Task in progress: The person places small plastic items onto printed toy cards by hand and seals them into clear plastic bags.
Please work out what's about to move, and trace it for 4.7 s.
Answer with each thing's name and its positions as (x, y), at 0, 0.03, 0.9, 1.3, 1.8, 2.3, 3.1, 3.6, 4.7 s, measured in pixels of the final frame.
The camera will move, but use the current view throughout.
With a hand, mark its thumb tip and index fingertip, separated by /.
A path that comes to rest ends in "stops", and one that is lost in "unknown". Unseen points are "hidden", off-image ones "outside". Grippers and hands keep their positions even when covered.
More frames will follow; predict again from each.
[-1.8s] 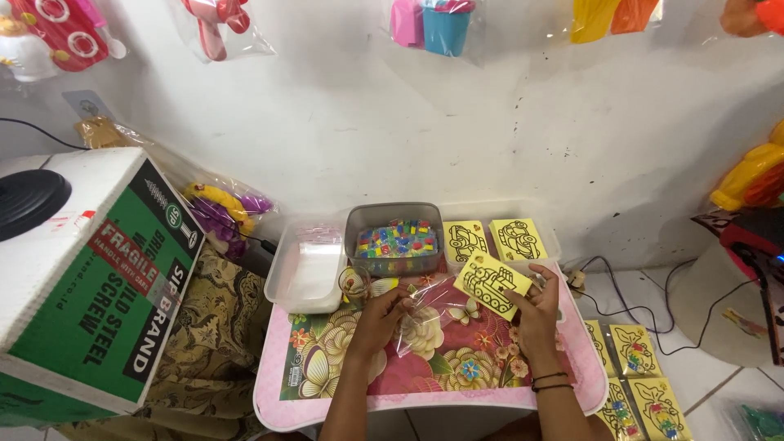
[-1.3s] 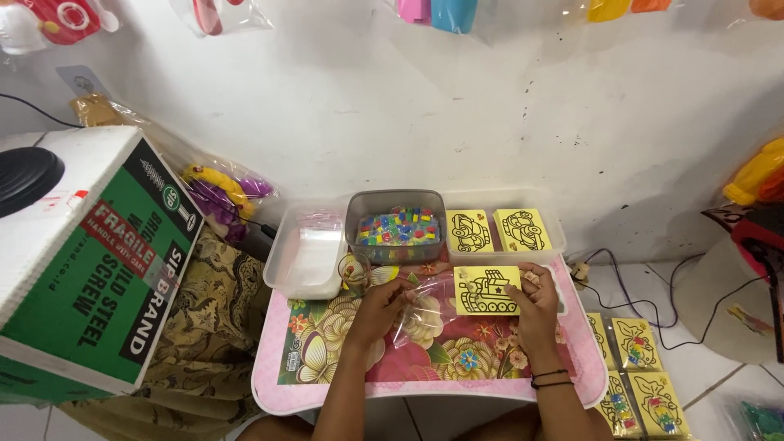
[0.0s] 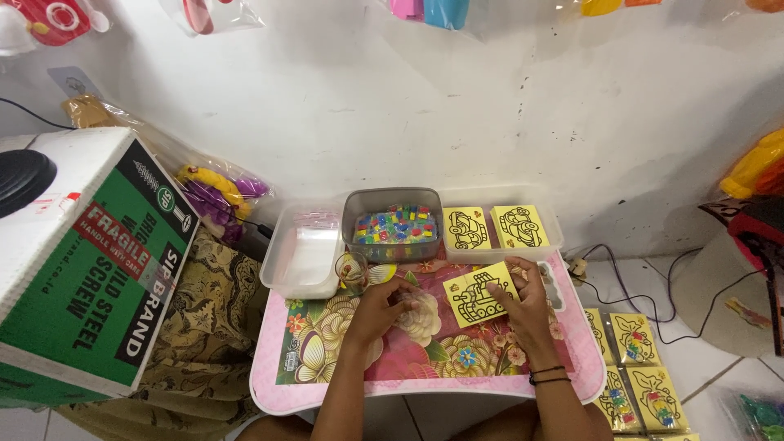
yellow card with tank drawing: (481, 294) (480, 294) (484, 290) (474, 289) (463, 294) (449, 293) (435, 296) (426, 298) (421, 290)
clear plastic bag: (423, 304) (422, 304) (426, 302) (425, 303) (429, 302) (443, 294) (439, 295) (432, 297) (424, 290)
left hand: (418, 305)/(416, 294) (417, 306)/(416, 294) (414, 297)/(412, 290) (415, 299)/(413, 291) (413, 297)/(413, 291) (414, 304)/(416, 300) (409, 297)/(404, 305) (406, 293)/(412, 287) (404, 285)/(403, 291)
right hand: (490, 286)/(509, 257) (487, 289)/(508, 257) (487, 283)/(502, 272) (494, 277)/(503, 267) (475, 291)/(492, 263) (480, 287)/(477, 278) (474, 297)/(470, 285) (473, 296)/(468, 287) (409, 216)/(399, 215)

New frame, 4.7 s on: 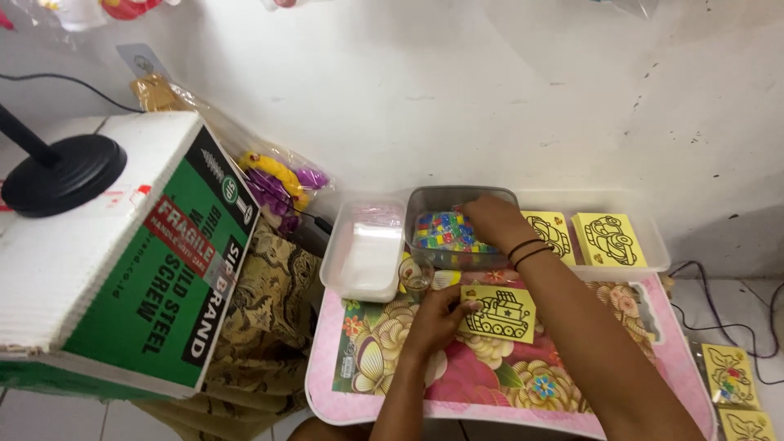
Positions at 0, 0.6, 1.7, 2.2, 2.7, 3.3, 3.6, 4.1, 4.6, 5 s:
yellow card with tank drawing: (497, 314) (497, 313) (496, 322) (493, 323) (495, 328) (489, 331) (491, 331) (493, 331) (490, 325) (488, 323)
clear plastic bag: (501, 314) (505, 314) (509, 324) (503, 322) (506, 330) (502, 331) (503, 331) (505, 331) (502, 326) (499, 323)
bunch of small colorful plastic pieces: hidden (481, 209) (553, 312) (522, 310) (502, 311) (491, 316) (481, 313) (479, 307) (477, 301) (475, 298)
left hand: (477, 306)/(475, 311) (478, 306)/(478, 307) (475, 313)/(479, 309) (475, 313)/(477, 311) (477, 316)/(479, 318) (476, 314)/(475, 321) (472, 310)/(467, 329) (478, 312)/(469, 334) (467, 304)/(470, 318) (464, 303)/(474, 308)
right hand: (479, 222)/(467, 220) (489, 221)/(479, 206) (554, 323)/(557, 278) (541, 318)/(549, 281) (511, 322)/(515, 299) (506, 327)/(508, 326) (501, 320)/(506, 318) (504, 317)/(503, 314) (513, 329)/(509, 320) (510, 326)/(510, 309)

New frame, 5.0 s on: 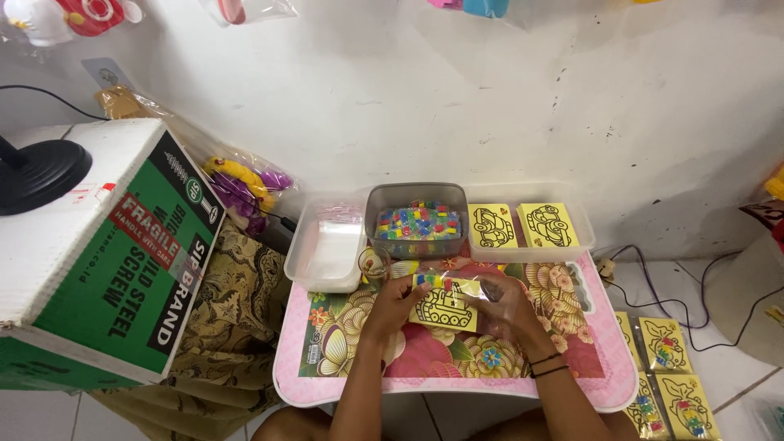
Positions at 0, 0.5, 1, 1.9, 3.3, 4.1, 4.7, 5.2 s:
clear plastic bag: (454, 303) (456, 301) (436, 316) (445, 304) stops
thin small stick: hidden hidden hidden (423, 268) (461, 294) (464, 292) (458, 290) (449, 290)
right hand: (463, 303)/(463, 288) (503, 249)/(505, 235) (387, 281)/(383, 271) (435, 281)/(428, 271) (455, 312)/(452, 302) (457, 308)/(457, 296) (463, 306)/(463, 299) (473, 300)/(455, 295)

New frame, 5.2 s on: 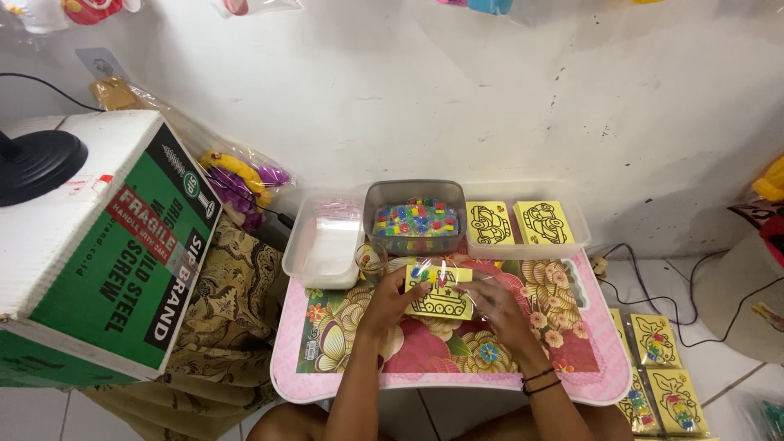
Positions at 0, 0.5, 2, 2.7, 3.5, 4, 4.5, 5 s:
yellow card with tank drawing: (440, 292) (439, 292) (456, 314) (452, 317) (453, 319) (451, 316) (455, 317) (444, 319)
clear plastic bag: (450, 292) (450, 292) (456, 308) (451, 313) (452, 317) (450, 316) (455, 317) (444, 319)
bunch of small colorful plastic pieces: (429, 277) (426, 278) (455, 328) (449, 332) (450, 332) (449, 329) stops
left hand: (424, 285)/(428, 278) (423, 286)/(429, 277) (427, 284)/(430, 274) (421, 276)/(429, 283) (420, 282)/(427, 274) (418, 284)/(425, 270) (448, 312)/(450, 289) (442, 305)/(444, 282)
right hand: (474, 292)/(455, 287) (477, 282)/(455, 279) (475, 288)/(478, 271) (474, 290)/(473, 286) (472, 288)/(473, 279) (470, 289)/(468, 281) (470, 287)/(470, 281) (448, 303)/(450, 281)

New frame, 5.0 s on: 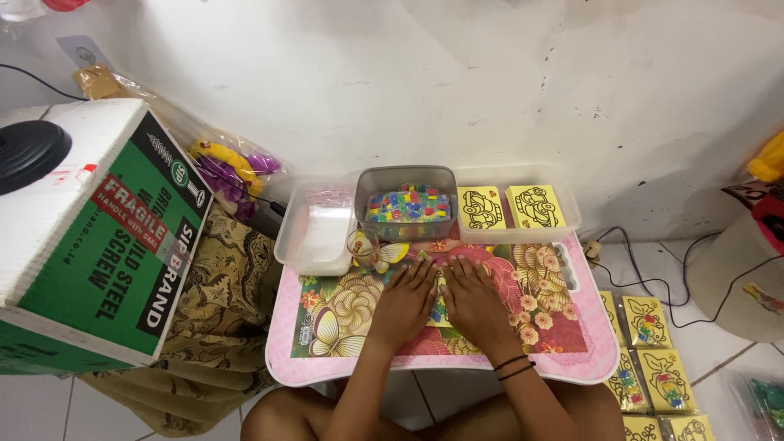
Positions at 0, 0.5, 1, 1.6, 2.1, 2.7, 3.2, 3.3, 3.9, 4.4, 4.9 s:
yellow card with tank drawing: (439, 304) (439, 303) (444, 298) (455, 299) (451, 299) (519, 310) (678, 339) (693, 346) (674, 364) (614, 354) (608, 354)
clear plastic bag: (439, 304) (439, 303) (444, 298) (452, 300) (449, 299) (516, 310) (678, 339) (693, 346) (674, 364) (614, 354) (608, 354)
bunch of small colorful plastic pieces: (437, 312) (436, 313) (437, 311) (461, 316) (455, 312) (514, 322) (667, 354) (679, 359) (664, 376) hidden hidden
left hand: (436, 290)/(438, 268) (435, 288)/(435, 267) (430, 287)/(425, 263) (422, 279)/(425, 273) (415, 275)/(421, 272) stops
right hand: (443, 288)/(444, 266) (441, 290)/(445, 266) (449, 288)/(457, 266) (461, 280)/(473, 260) (462, 285)/(465, 266) (525, 302)/(526, 297) (690, 336)/(689, 324) (708, 344)/(706, 337) (698, 376)/(692, 360) (625, 357)/(616, 343) (614, 368)/(606, 347)

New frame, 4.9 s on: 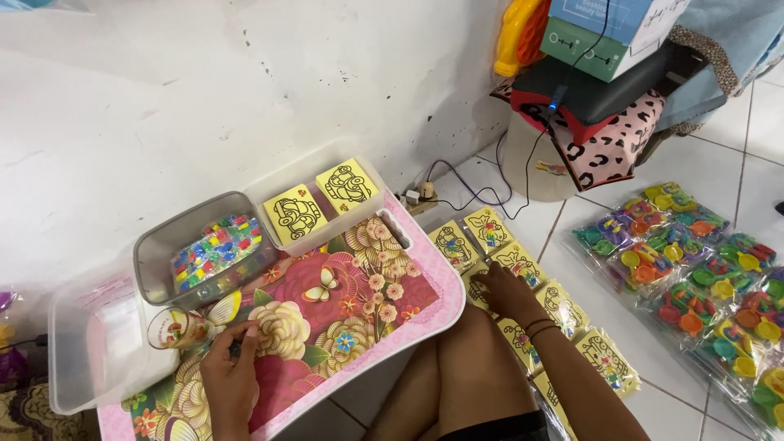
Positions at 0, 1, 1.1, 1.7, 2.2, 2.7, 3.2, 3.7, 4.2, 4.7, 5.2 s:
yellow card with tank drawing: (477, 287) (485, 312) stops
clear plastic bag: (477, 287) (485, 312) stops
clear plastic bag: hidden hidden hidden hidden hidden (130, 334) (108, 318) (276, 301) (298, 297) (304, 305) (306, 295)
left hand: (254, 333)/(257, 325) (258, 340)/(266, 333) (259, 343)/(266, 334) (243, 357)/(237, 343) (121, 359)/(126, 354) (156, 368)/(145, 363) (101, 321)/(97, 320) (254, 321)/(249, 314) (295, 337)/(291, 334) (268, 316)/(267, 304) (291, 309)/(295, 315)
right hand: (487, 295)/(475, 280) (289, 329)/(279, 305) (286, 328)/(283, 303) (288, 326)/(280, 303) (288, 325)/(277, 300) (292, 326)/(281, 312) (286, 325)/(285, 313) (319, 286)/(302, 278) (303, 313)/(299, 271) (323, 284)/(322, 246) (331, 280)/(323, 249)

